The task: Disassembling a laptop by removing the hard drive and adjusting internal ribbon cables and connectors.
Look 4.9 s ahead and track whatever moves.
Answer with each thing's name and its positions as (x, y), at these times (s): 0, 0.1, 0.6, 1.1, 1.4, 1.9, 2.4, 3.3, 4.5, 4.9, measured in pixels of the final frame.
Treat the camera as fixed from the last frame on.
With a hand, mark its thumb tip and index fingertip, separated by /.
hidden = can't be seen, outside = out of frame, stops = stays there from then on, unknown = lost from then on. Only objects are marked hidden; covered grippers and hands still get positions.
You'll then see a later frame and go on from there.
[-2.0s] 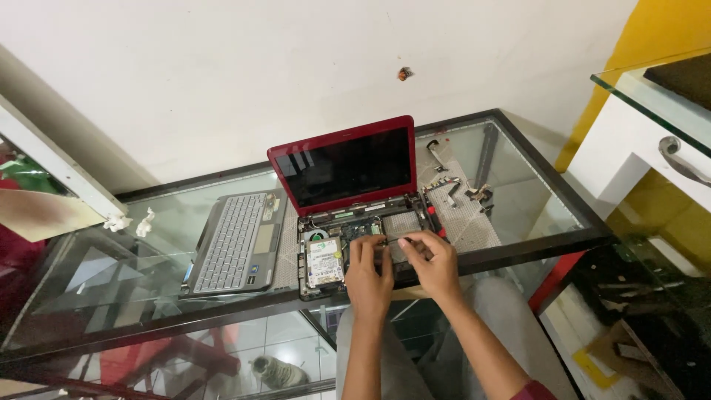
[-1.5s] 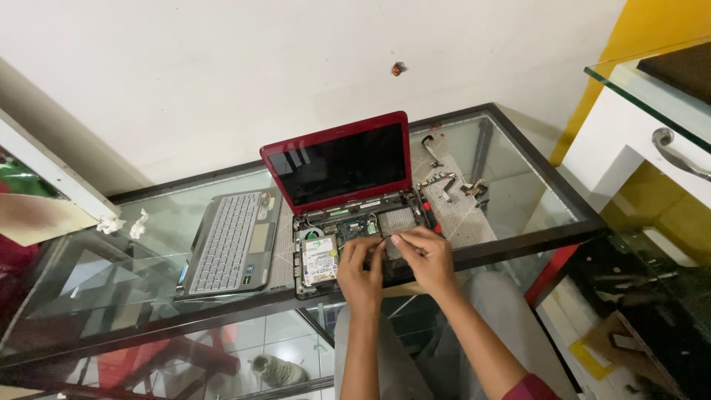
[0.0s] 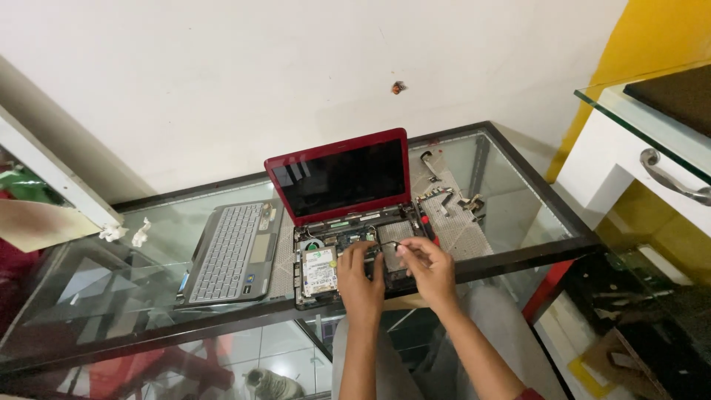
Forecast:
thin black cable with connectors: (389, 243) (395, 241) (401, 235) (383, 236) (382, 242) (390, 252) (389, 250) (409, 244) (391, 247) (392, 248)
left hand: (379, 256)/(375, 244) (375, 254)/(374, 248) (355, 239)/(359, 237) (380, 249)/(380, 244) (383, 252)/(383, 248) (381, 259)/(379, 244) (379, 257)/(376, 245) (387, 260)/(393, 253) (381, 256)/(382, 253) (383, 258)/(382, 254)
right hand: (403, 250)/(400, 245) (407, 247)/(404, 243) (414, 241)/(412, 238) (383, 255)/(385, 241) (390, 253)/(391, 244) (395, 250)/(396, 247) (397, 251)/(397, 242) (408, 245)/(409, 233) (390, 253)/(390, 247) (393, 254)/(393, 246)

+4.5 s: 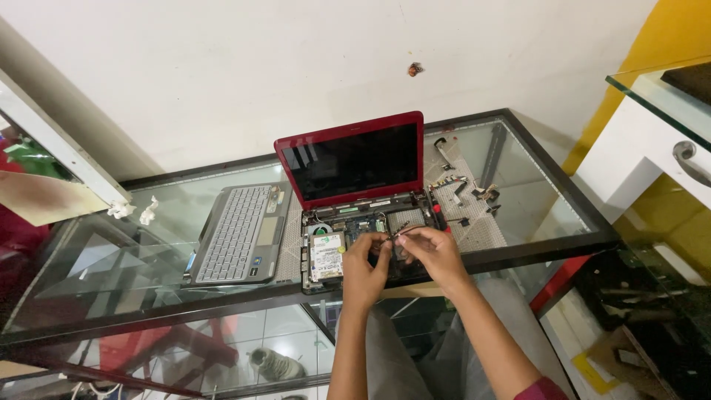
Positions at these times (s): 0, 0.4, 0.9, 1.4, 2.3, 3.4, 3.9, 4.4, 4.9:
left hand: (389, 242)/(390, 240) (391, 244)/(391, 241) (386, 243)/(387, 240) (385, 241)/(388, 236) (387, 244)/(389, 240) (397, 248)/(396, 241) (394, 248)/(396, 240) (390, 245)/(389, 244) (380, 240)/(365, 223)
right hand: (399, 240)/(399, 234) (402, 241)/(402, 233) (403, 234)/(402, 239) (403, 235)/(403, 237) (405, 233)/(405, 231) (410, 234)/(404, 231) (415, 228)/(410, 224) (423, 225)/(420, 222) (404, 242)/(400, 231)

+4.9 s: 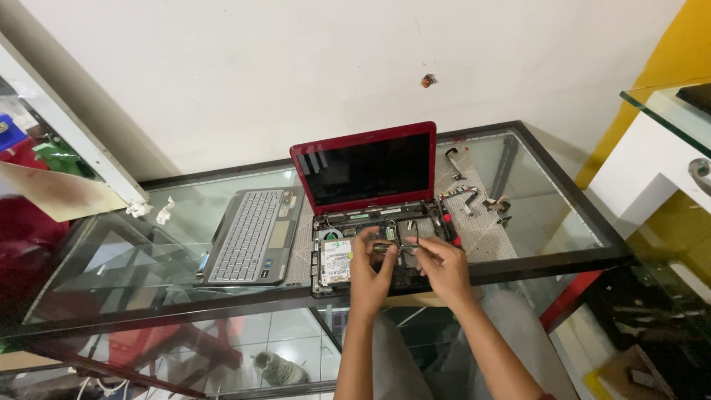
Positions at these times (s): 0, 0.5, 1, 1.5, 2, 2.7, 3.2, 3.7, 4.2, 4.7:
left hand: (391, 247)/(377, 229) (390, 248)/(392, 233) (392, 257)/(394, 240) (391, 252)/(394, 241) (388, 250)/(391, 241) (387, 245)/(392, 238) (390, 247)/(396, 241) (415, 266)/(398, 238) (400, 254)/(389, 236) (400, 252)/(397, 241)
right hand: (414, 250)/(411, 238) (420, 251)/(409, 237) (434, 238)/(440, 213) (425, 247)/(422, 231) (418, 257)/(405, 243) (419, 252)/(412, 229) (422, 242)/(423, 239) (428, 239)/(429, 236) (421, 252)/(414, 242) (414, 249)/(410, 237)

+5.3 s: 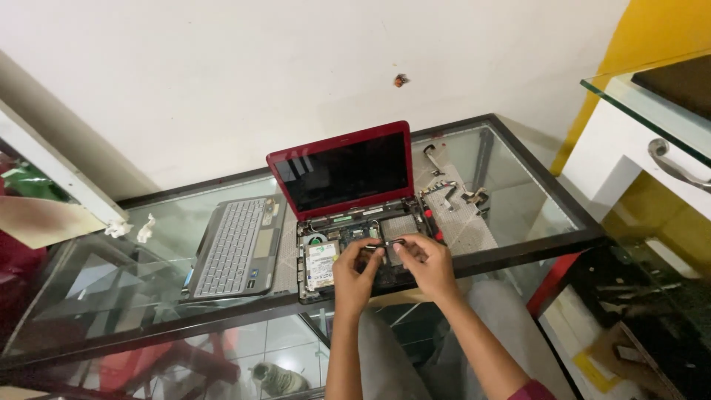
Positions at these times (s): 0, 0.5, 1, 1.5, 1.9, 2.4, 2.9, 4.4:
left hand: (382, 250)/(380, 242) (380, 248)/(376, 249) (377, 248)/(374, 241) (375, 249)/(370, 241) (377, 242)/(371, 226) (380, 237)/(378, 243) (377, 235)/(374, 241) (385, 240)/(383, 235)

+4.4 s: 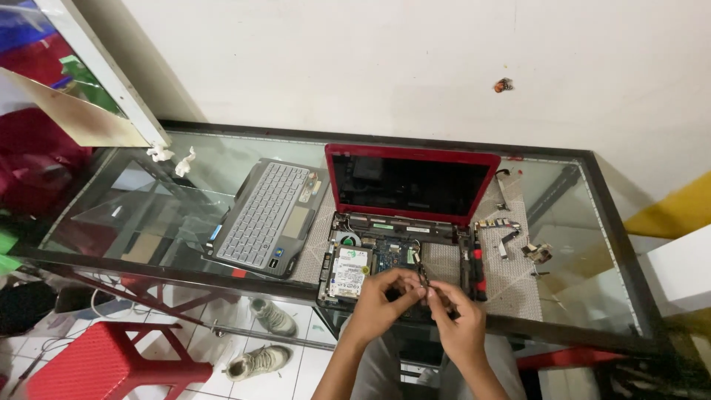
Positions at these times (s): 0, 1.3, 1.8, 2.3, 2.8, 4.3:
left hand: (424, 291)/(423, 282) (415, 283)/(419, 273) (417, 284)/(420, 267) (414, 280)/(411, 275) (399, 267)/(398, 266) (412, 281)/(400, 269)

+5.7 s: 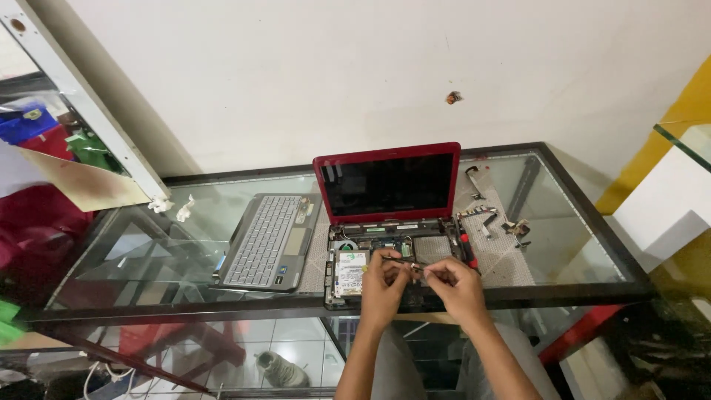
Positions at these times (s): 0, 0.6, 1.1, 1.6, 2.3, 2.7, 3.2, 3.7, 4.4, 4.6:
right hand: (426, 275)/(424, 275) (429, 273)/(427, 271) (428, 274)/(425, 271) (429, 274)/(425, 270) (431, 274)/(425, 269) (429, 276)/(425, 271) (430, 275)/(425, 269) (426, 272)/(422, 267) (432, 270)/(429, 260) (434, 271)/(430, 256)

